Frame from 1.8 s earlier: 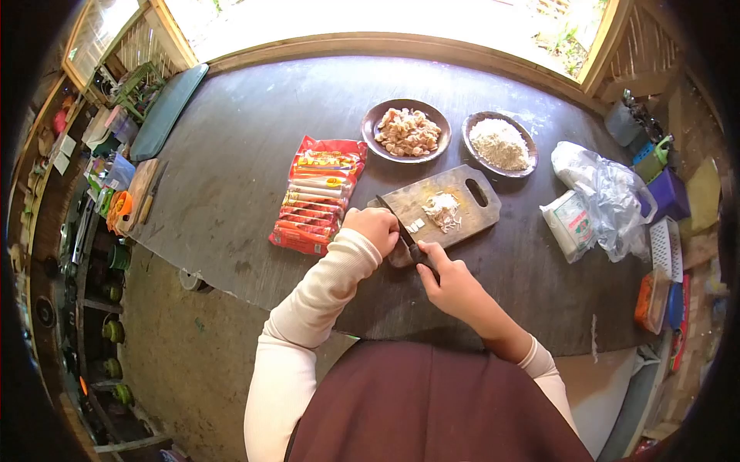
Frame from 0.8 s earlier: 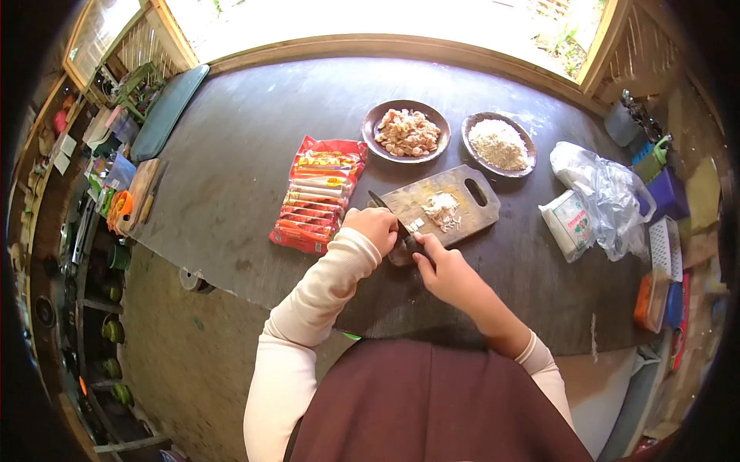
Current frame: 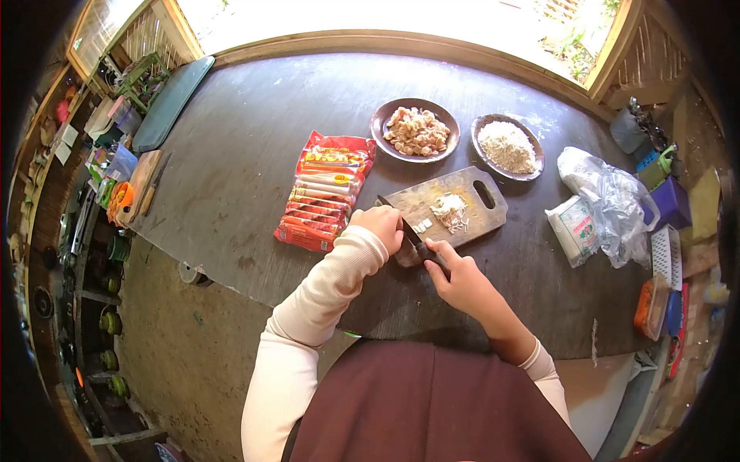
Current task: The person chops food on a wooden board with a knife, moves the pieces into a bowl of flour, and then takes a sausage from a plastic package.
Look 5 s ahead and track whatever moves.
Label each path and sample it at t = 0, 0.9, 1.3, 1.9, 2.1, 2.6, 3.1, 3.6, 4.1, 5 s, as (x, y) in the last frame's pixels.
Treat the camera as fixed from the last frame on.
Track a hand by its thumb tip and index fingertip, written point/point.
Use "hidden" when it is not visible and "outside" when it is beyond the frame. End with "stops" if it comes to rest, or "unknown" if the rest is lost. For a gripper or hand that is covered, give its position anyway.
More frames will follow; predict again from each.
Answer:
black-handled kitchen knife: (412, 236) (452, 204) (476, 202) (473, 214) (472, 209) (474, 207) (476, 189) (461, 176) (465, 172) (468, 178)
left hand: (397, 232)/(393, 228) (406, 232)/(402, 227) (427, 227)/(419, 223) (432, 226)/(435, 219) (431, 224)/(433, 214) (431, 220)/(435, 211) (417, 171)/(420, 181) (417, 182)/(417, 177) (420, 186)/(425, 181) (411, 179)/(418, 175)
right hand: (430, 265)/(431, 246) (469, 242)/(472, 224) (489, 235)/(493, 218) (489, 249)/(492, 228) (491, 247)/(493, 226) (492, 241)/(495, 222) (488, 218)/(489, 203) (484, 201)/(487, 188) (480, 192)/(478, 169) (452, 215)/(449, 217)

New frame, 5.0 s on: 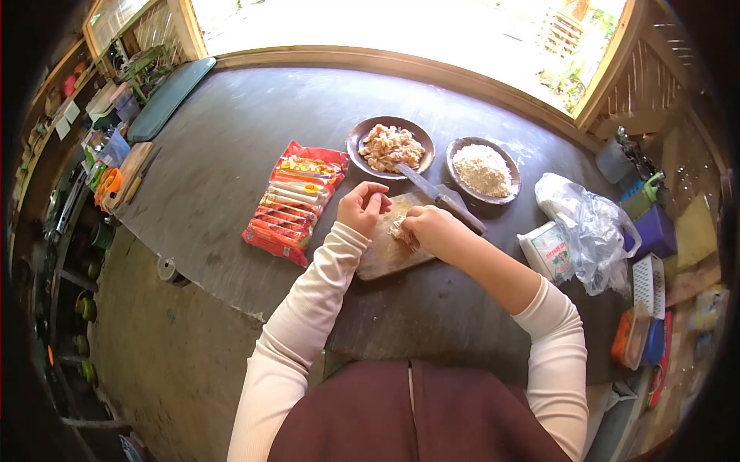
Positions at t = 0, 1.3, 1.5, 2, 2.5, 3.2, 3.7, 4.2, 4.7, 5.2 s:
right hand: (415, 232)/(412, 234) (475, 158)/(471, 153) (490, 150)/(486, 146) (493, 150)/(487, 145) (452, 163)/(444, 154) (424, 233)/(408, 228) (418, 246)/(396, 235) (429, 241)/(407, 221) (440, 225)/(418, 204) (450, 240)/(434, 233)

